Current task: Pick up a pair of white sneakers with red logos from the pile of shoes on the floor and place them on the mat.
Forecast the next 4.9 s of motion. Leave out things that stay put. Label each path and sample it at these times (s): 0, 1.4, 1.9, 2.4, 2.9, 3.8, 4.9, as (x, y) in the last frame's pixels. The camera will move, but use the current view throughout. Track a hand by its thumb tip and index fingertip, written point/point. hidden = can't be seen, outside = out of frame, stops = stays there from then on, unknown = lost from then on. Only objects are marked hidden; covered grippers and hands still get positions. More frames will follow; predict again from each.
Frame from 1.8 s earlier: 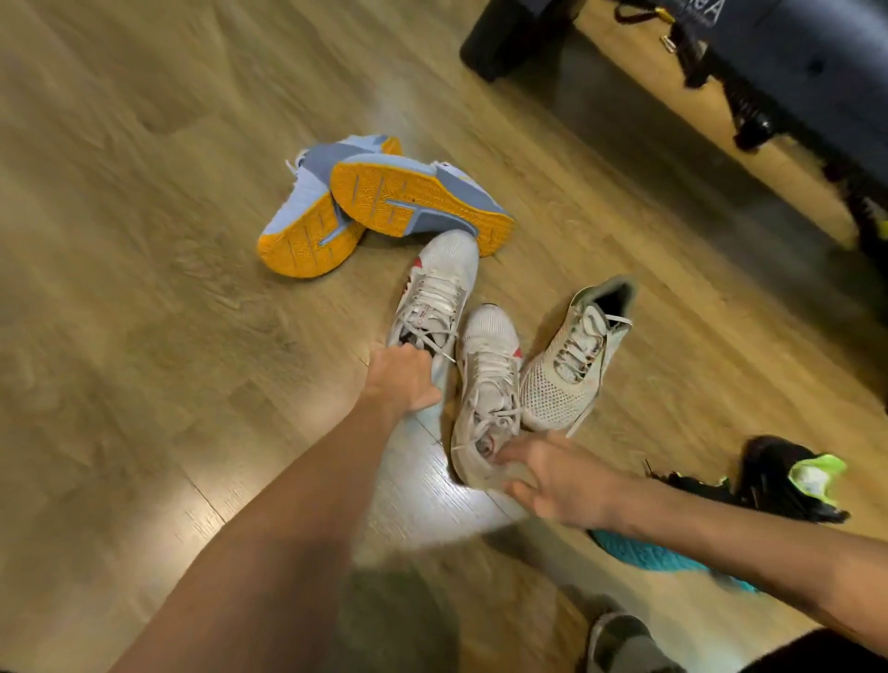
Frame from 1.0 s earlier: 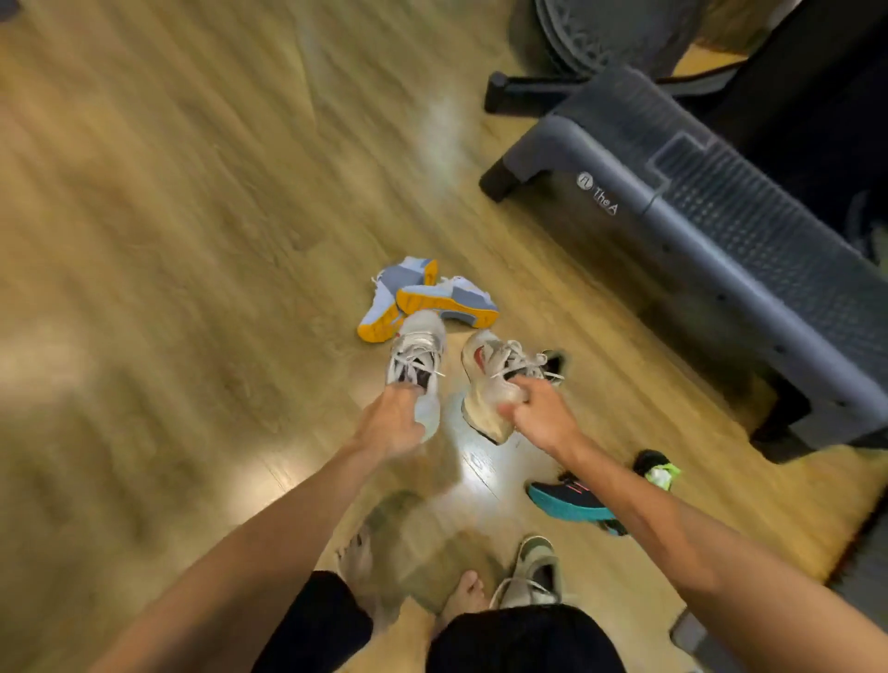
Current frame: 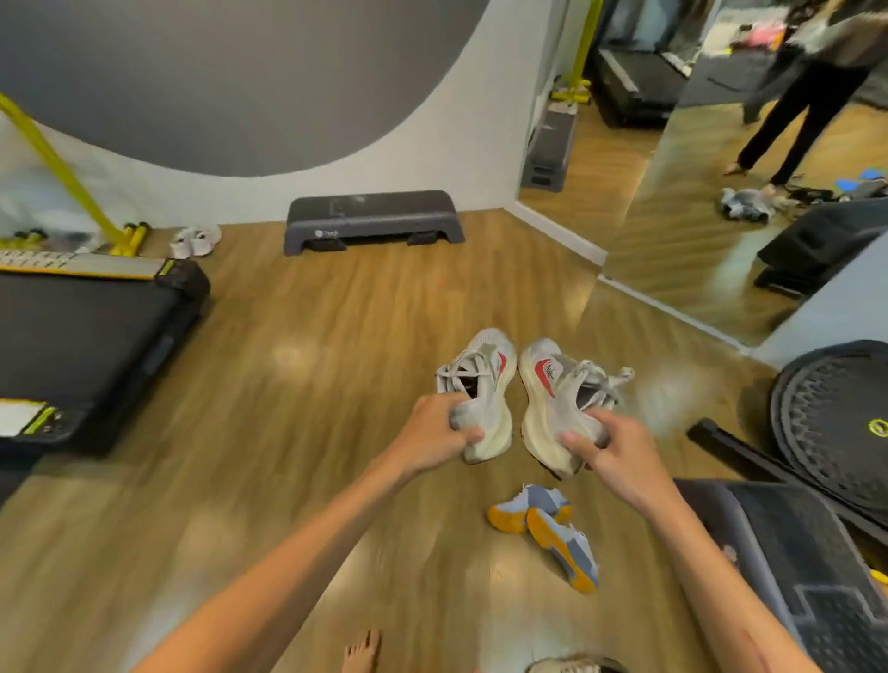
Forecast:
white sneaker with red logo: (562, 404) outside hidden hidden hidden hidden hidden
left hand: (482, 430)/(471, 423) outside unknown
right hand: (559, 434)/(572, 442) outside outside unknown

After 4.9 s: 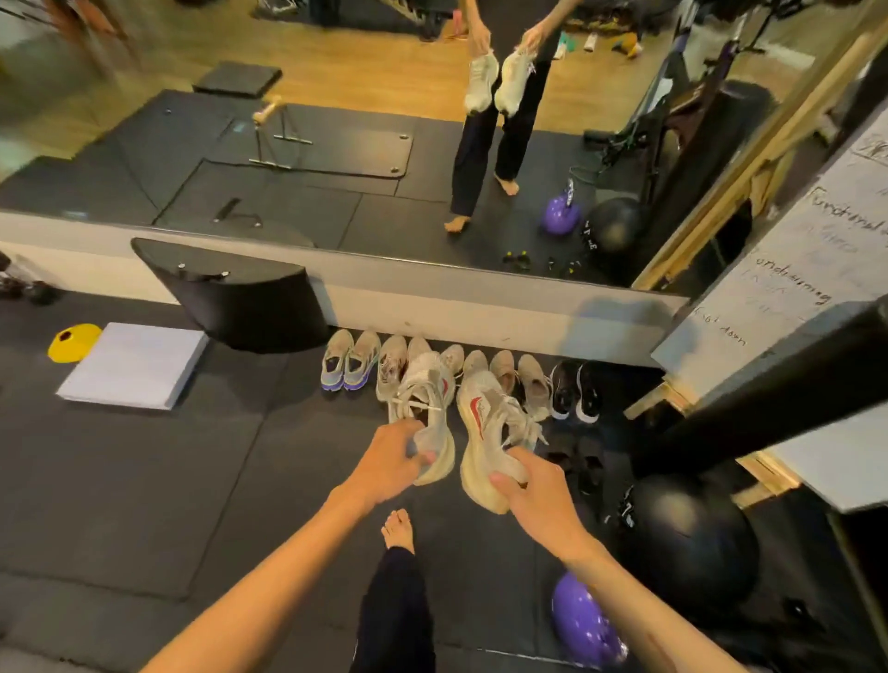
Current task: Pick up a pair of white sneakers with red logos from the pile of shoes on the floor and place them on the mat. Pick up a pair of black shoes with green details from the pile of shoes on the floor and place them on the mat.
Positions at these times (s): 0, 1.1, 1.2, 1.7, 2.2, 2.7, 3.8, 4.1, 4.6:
white sneaker with red logo: (425, 413) (437, 428) (436, 429) (439, 414) (439, 414) hidden hidden hidden hidden
white sneaker with red logo: (491, 437) (463, 436) (463, 436) (464, 425) (464, 425) hidden hidden hidden hidden
left hand: (429, 453)/(419, 452) (437, 464)/(439, 459) (441, 468)/(440, 462) (460, 361)/(460, 349) (508, 182)/(529, 143) outside unknown
right hand: (492, 480)/(499, 480) (466, 472)/(462, 469) (462, 472)/(460, 472) (468, 371)/(478, 352) (556, 177)/(585, 146) outside unknown

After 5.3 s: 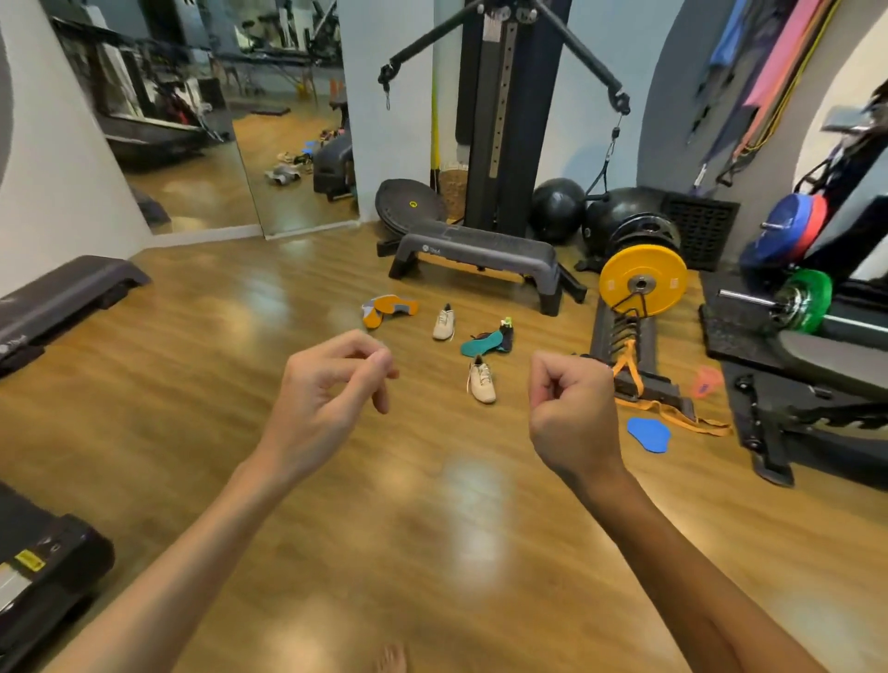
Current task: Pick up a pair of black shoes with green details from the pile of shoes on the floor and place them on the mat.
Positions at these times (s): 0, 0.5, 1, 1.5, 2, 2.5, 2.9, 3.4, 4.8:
black shoe with green collar: (481, 344) (481, 344) (481, 344) (481, 344) (481, 344) (481, 344) (483, 343) (491, 344) (505, 333)
left hand: (386, 352)/(388, 407) (494, 222)/(491, 245) (567, 180)/(565, 185) (543, 154)/(542, 157) (529, 186)/(527, 185) (507, 271)/(506, 269) (500, 302)/(498, 299) (504, 324)/(509, 325) (494, 339)/(490, 334)
right hand: (546, 412)/(543, 419) (577, 261)/(562, 250) (611, 203)/(606, 187) (576, 189)/(570, 177) (530, 221)/(526, 223) (497, 318)/(493, 314) (485, 335)/(486, 335) (492, 341)/(489, 337) (500, 341)/(502, 339)

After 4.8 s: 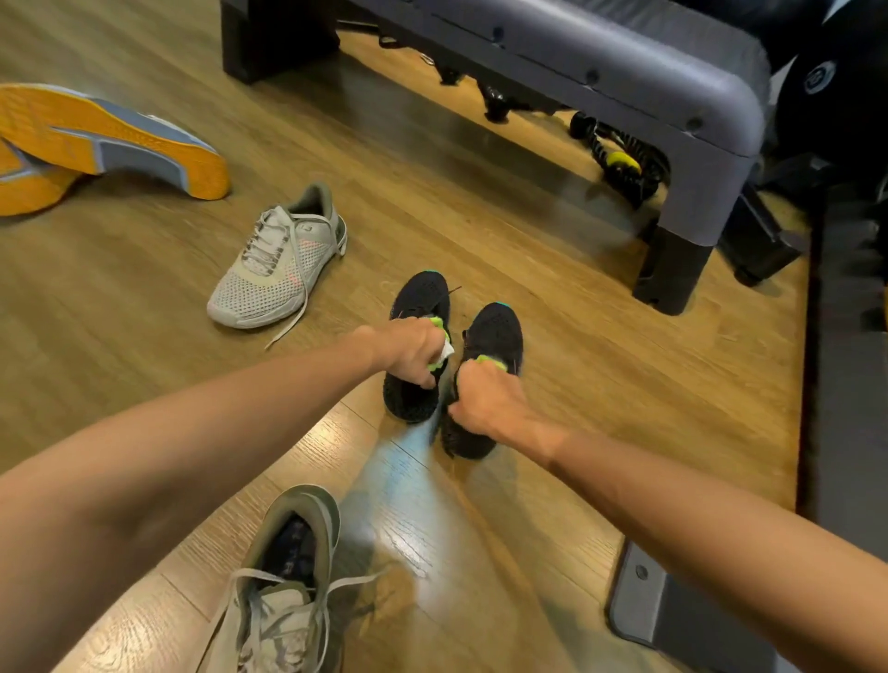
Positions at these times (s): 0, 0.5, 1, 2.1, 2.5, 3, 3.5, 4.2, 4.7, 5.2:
black shoe with green collar: (484, 375) (486, 380) (362, 74) hidden hidden hidden hidden hidden hidden hidden
black shoe with green collar: (418, 344) (418, 342) (154, 61) hidden hidden hidden hidden hidden hidden hidden
left hand: (431, 385)/(414, 368) (432, 392)/(420, 362) (198, 188)/(194, 190) unknown
right hand: (455, 401)/(465, 388) (445, 416)/(475, 414) (393, 247)/(365, 252) unknown

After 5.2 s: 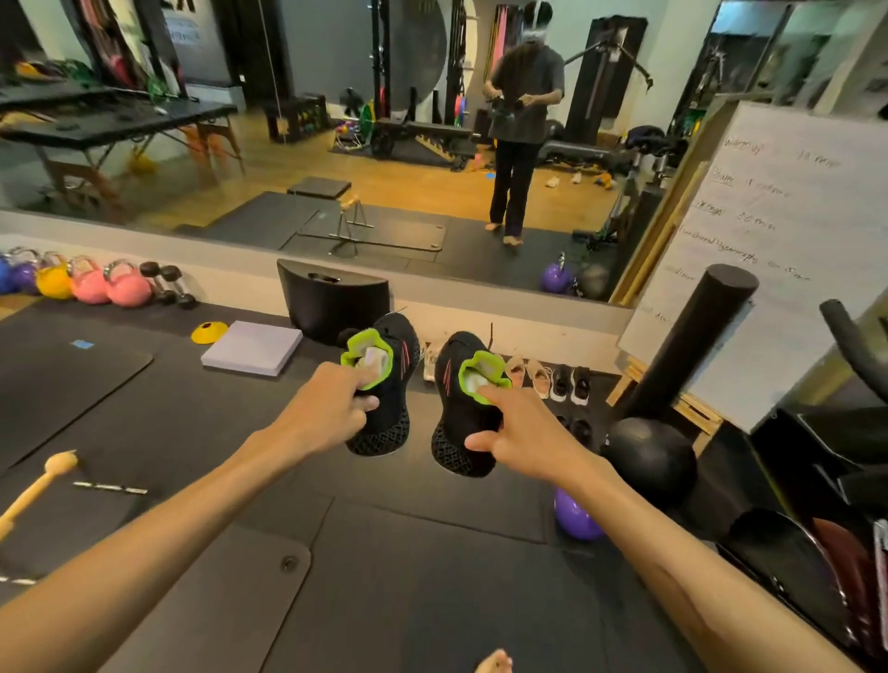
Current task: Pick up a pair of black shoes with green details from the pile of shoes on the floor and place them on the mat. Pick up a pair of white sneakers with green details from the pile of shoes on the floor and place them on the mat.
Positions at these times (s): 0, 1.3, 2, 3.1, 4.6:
black shoe with green collar: (468, 402) (451, 311) (446, 383) (448, 371) hidden
black shoe with green collar: (382, 383) (425, 314) (431, 389) (432, 370) hidden
left hand: (362, 402)/(375, 391) (417, 330)/(423, 328) (426, 407)/(429, 405) (450, 350)/(446, 344) (656, 184)/(705, 160)
right hand: (462, 440)/(469, 411) (448, 336)/(450, 336) (444, 411)/(441, 410) (448, 360)/(453, 352) (659, 234)/(714, 199)

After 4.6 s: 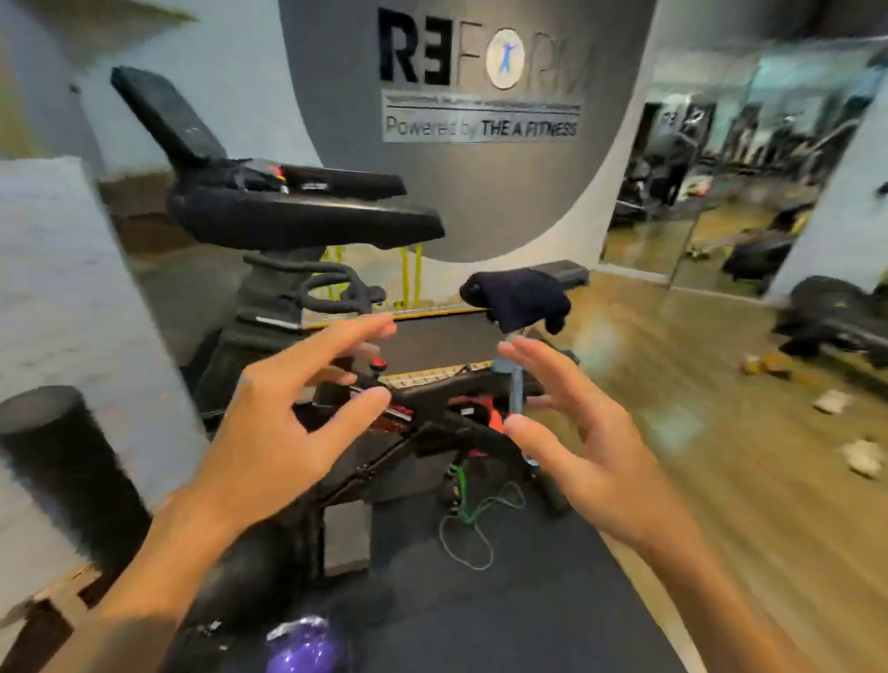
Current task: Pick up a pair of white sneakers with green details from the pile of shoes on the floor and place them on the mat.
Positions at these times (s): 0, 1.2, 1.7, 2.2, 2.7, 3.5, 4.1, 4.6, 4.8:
left hand: (387, 392)/(393, 317) outside outside outside outside outside (887, 406)/(886, 409) (873, 443)/(868, 447) (869, 438)/(863, 442)
right hand: (513, 412)/(512, 336) outside outside outside outside outside (886, 385)/(883, 381) (853, 398)/(849, 395) (849, 401)/(847, 397)

